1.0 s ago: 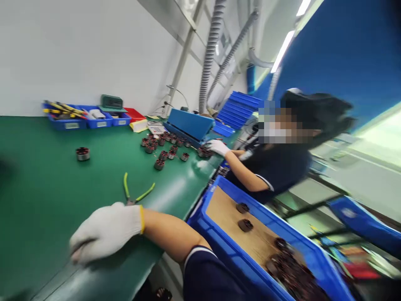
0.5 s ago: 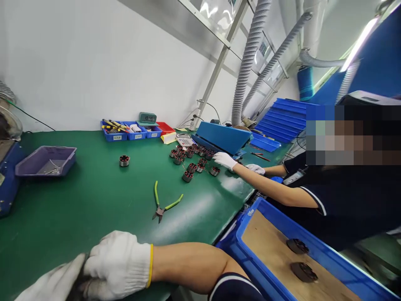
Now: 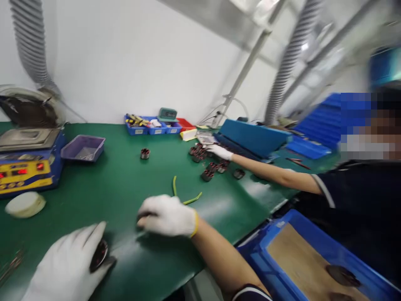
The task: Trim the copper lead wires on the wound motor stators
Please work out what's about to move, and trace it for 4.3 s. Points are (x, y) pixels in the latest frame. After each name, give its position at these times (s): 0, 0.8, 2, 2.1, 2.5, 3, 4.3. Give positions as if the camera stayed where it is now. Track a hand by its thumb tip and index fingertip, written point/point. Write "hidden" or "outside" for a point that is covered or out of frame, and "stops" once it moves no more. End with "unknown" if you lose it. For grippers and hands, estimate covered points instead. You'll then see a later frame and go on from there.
green-handled wire cutters: (180, 200) (155, 225) (161, 211) (168, 216) (150, 268) (138, 264) (161, 221)
copper-wound motor stator: (98, 255) (106, 244) (110, 243) (110, 243) (112, 245) (112, 244) (102, 242)
left hand: (104, 248)/(103, 226) (108, 237)/(109, 244) unknown
right hand: (143, 223)/(142, 219) (163, 252)/(164, 201) (173, 233)/(166, 201) (172, 238)/(164, 205) (156, 297)/(136, 278) (139, 292)/(133, 274) (123, 225)/(122, 228)

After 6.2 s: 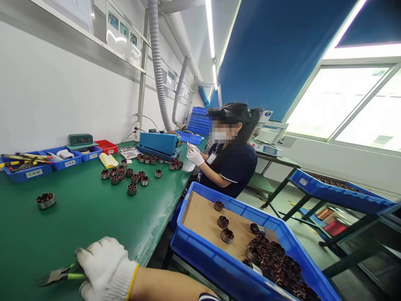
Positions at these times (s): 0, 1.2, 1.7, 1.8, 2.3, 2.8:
green-handled wire cutters: (69, 273) (72, 270) (73, 270) (71, 270) (81, 249) outside
right hand: (75, 296)/(78, 253) (74, 292)/(82, 258) (71, 291)/(84, 257) (70, 290)/(83, 257) (84, 266)/(86, 240) outside

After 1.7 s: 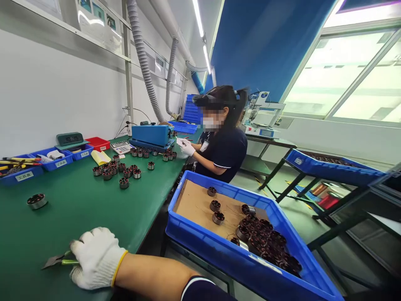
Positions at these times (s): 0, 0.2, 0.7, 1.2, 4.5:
green-handled wire cutters: (65, 260) (64, 260) (72, 241) outside outside
copper-wound motor stator: hidden hidden outside outside (117, 201)
right hand: (65, 277)/(76, 248) (64, 277)/(75, 248) (76, 256)/(78, 233) outside (106, 244)/(104, 220)

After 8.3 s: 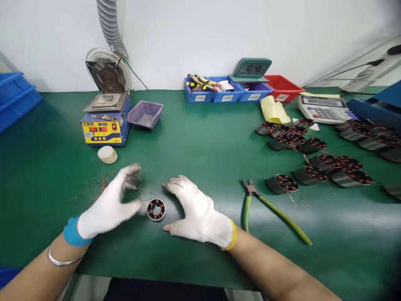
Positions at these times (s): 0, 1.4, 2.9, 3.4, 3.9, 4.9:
copper-wound motor stator: (156, 210) (153, 222) (157, 207) (156, 207) (157, 211) (154, 208)
left hand: (144, 199)/(143, 172) (156, 235)/(158, 185) (163, 213)/(157, 208) (162, 214)/(156, 206) (165, 212)/(157, 205) (161, 207)/(157, 215)
right hand: (167, 225)/(163, 190) (168, 216)/(166, 220) (174, 219)/(180, 201) (165, 212)/(161, 214) (168, 207)/(166, 211) (172, 207)/(174, 211)

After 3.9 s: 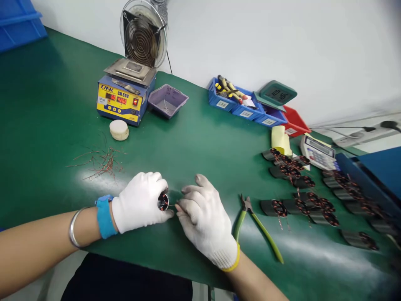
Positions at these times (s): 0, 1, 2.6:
left hand: (169, 205)/(162, 195) (169, 199)/(163, 206) unknown
right hand: (179, 201)/(175, 205) (176, 201)/(178, 205) (178, 211)/(182, 208)

